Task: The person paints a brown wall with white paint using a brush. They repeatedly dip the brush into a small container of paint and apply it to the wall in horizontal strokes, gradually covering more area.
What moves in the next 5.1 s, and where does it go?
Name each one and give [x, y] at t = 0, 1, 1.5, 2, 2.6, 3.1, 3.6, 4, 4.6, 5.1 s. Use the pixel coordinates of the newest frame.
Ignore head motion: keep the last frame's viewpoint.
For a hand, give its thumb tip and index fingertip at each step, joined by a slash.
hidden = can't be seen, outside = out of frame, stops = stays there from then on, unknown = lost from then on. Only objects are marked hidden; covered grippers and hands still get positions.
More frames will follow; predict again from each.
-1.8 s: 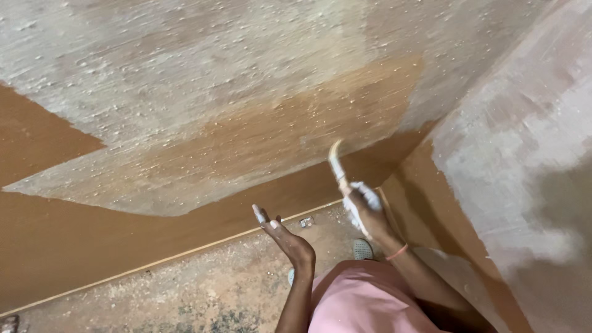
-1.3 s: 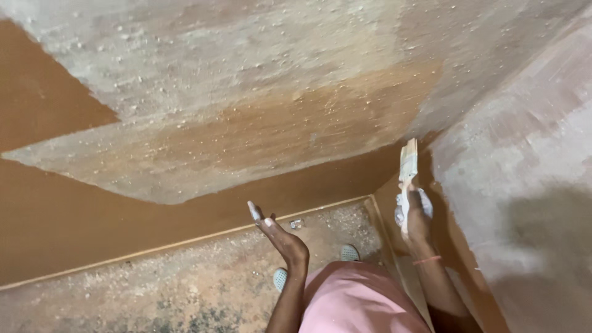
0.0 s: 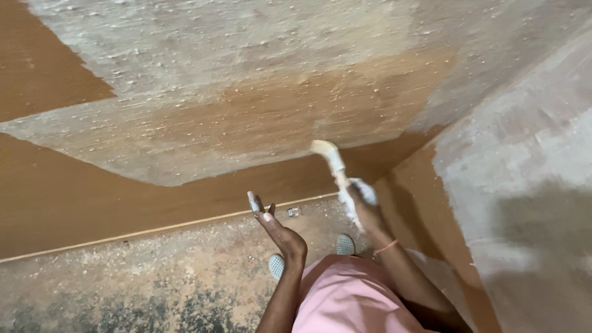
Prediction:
wooden-handled paintbrush: [339, 174] [311, 175] [331, 180] [302, 181] [318, 178] [293, 181] [409, 166] [321, 184] [260, 200] [258, 208]
left hand: [265, 217]/[251, 196] [212, 219]/[206, 199] [212, 222]/[207, 199] [223, 218]/[215, 197] [242, 224]/[230, 203] [249, 242]/[236, 220] [247, 254]/[234, 230] [238, 250]/[229, 227] [198, 248]/[196, 223] [172, 249]/[172, 224]
right hand: [348, 188]/[339, 187] [314, 188]/[314, 186] [329, 187]/[328, 186] [308, 194]/[308, 192] [327, 191]/[325, 188] [304, 192]/[304, 189] [413, 174]/[413, 174] [328, 196]/[326, 193] [271, 213]/[269, 209] [265, 215]/[264, 214]

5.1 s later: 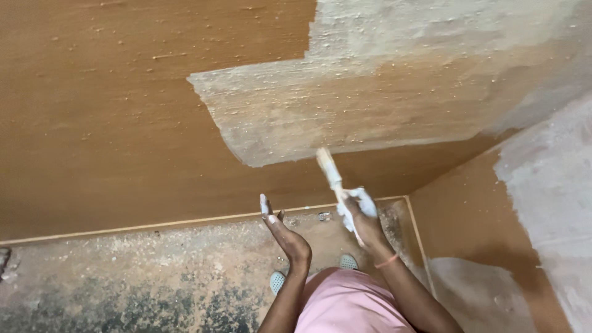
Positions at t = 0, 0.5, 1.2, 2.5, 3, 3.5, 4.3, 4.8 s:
wooden-handled paintbrush: [338, 188] [322, 190] [342, 178] [374, 173] [372, 181] [431, 171] [444, 176] [434, 172]
left hand: [270, 215]/[262, 195] [275, 212]/[267, 192] [286, 212]/[277, 191] [302, 207]/[295, 187] [335, 196]/[329, 178] [363, 198]/[355, 180] [374, 192]/[366, 174] [373, 192]/[371, 174]
right hand: [346, 194]/[342, 194] [332, 197]/[329, 196] [349, 186]/[346, 186] [381, 183]/[379, 182] [380, 188]/[376, 187] [433, 179]/[428, 180] [452, 178]/[446, 179] [442, 177]/[435, 175]

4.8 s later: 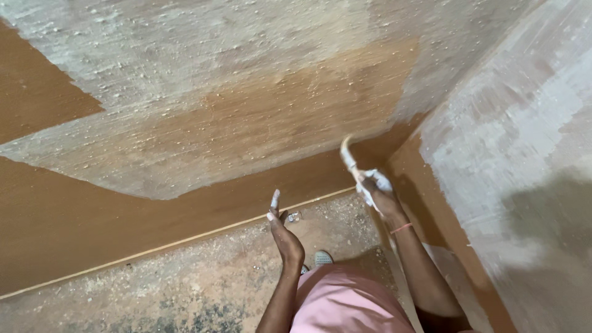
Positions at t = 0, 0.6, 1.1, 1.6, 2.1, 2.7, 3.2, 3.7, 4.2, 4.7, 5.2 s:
wooden-handled paintbrush: [356, 172] [343, 169] [347, 170] [279, 198] [276, 181] [250, 173] [218, 169] [152, 188] [186, 151] [262, 152] [160, 169]
left hand: [268, 214]/[275, 192] [262, 224]/[256, 202] [247, 235]/[240, 212] [225, 227]/[222, 205] [202, 227]/[203, 204] [187, 237]/[189, 211] [160, 257]/[161, 223] [39, 219]/[27, 184] [8, 272]/[9, 218] [13, 266]/[19, 208] [62, 246]/[54, 207]
right hand: [363, 177]/[359, 175] [347, 175]/[346, 174] [350, 178]/[348, 177] [287, 205]/[285, 202] [277, 194]/[278, 192] [243, 192]/[250, 185] [229, 177]/[229, 180] [167, 190]/[168, 190] [190, 169]/[193, 170] [270, 157]/[265, 161] [177, 172]/[179, 177]

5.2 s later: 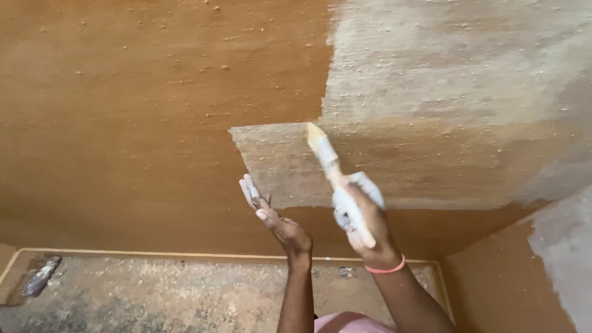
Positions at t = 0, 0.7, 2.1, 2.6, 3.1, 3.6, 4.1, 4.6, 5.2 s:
wooden-handled paintbrush: [335, 177] [279, 193] [329, 201] [302, 206] [358, 195] [346, 202] [317, 206] [371, 216] [296, 220]
left hand: [258, 214]/[244, 183] [213, 217]/[204, 188] [211, 211]/[229, 177] [216, 216]/[226, 185] [220, 212]/[225, 183] [228, 204]/[232, 177] [224, 205]/[236, 176] [226, 208]/[238, 181] [227, 208]/[238, 181]
right hand: [351, 183]/[346, 187] [296, 193]/[293, 196] [338, 213]/[337, 212] [317, 210]/[315, 212] [359, 202]/[361, 203] [356, 207]/[353, 208] [321, 213]/[322, 210] [372, 219]/[374, 219] [299, 227]/[298, 226]

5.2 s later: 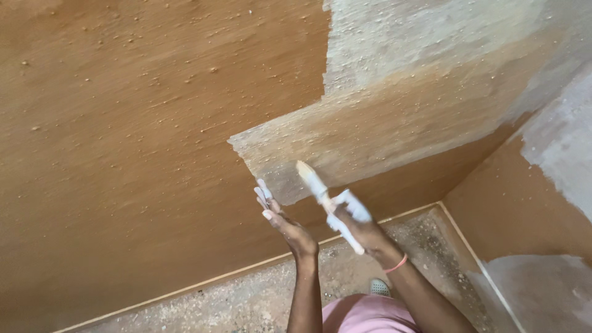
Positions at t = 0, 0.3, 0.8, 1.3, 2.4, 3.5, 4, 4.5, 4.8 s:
wooden-handled paintbrush: [327, 203] [408, 174] [335, 203] [370, 185] [350, 193] [340, 197] [354, 205] [348, 198] [364, 193]
left hand: [266, 214]/[260, 184] [267, 213]/[259, 186] [283, 222]/[272, 198] [283, 223]/[273, 201] [280, 225]/[273, 200] [281, 228]/[275, 203] [284, 228]/[279, 202] [291, 224]/[287, 198] [291, 226]/[287, 199]
right hand: [334, 209]/[331, 209] [412, 178]/[412, 178] [340, 208]/[337, 205] [373, 189]/[370, 189] [350, 205]/[347, 202] [344, 208]/[340, 210] [353, 210]/[349, 211] [355, 205]/[350, 205] [366, 201]/[361, 201]

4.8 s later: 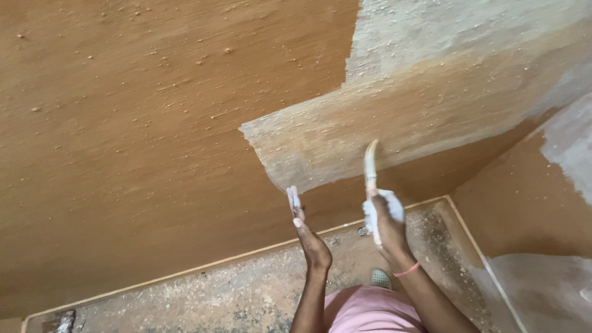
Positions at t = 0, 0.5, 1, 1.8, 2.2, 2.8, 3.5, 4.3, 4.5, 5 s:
wooden-handled paintbrush: [372, 189] [390, 185] [367, 193] [430, 172] [416, 176] [416, 168] [364, 201] [337, 204] [367, 187] [333, 208]
left hand: [296, 220]/[292, 192] [300, 217]/[296, 189] [308, 212]/[304, 185] [338, 211]/[321, 186] [352, 210]/[332, 184] [344, 210]/[324, 184] [312, 212]/[299, 187] [303, 216]/[296, 190] [302, 218]/[294, 190] [298, 215]/[287, 192]
right hand: [373, 197]/[368, 196] [392, 189]/[387, 191] [377, 197]/[373, 199] [426, 179]/[423, 180] [421, 181]/[418, 183] [419, 177]/[415, 179] [374, 208]/[366, 208] [347, 210]/[342, 209] [372, 197]/[367, 196] [344, 212]/[340, 212]

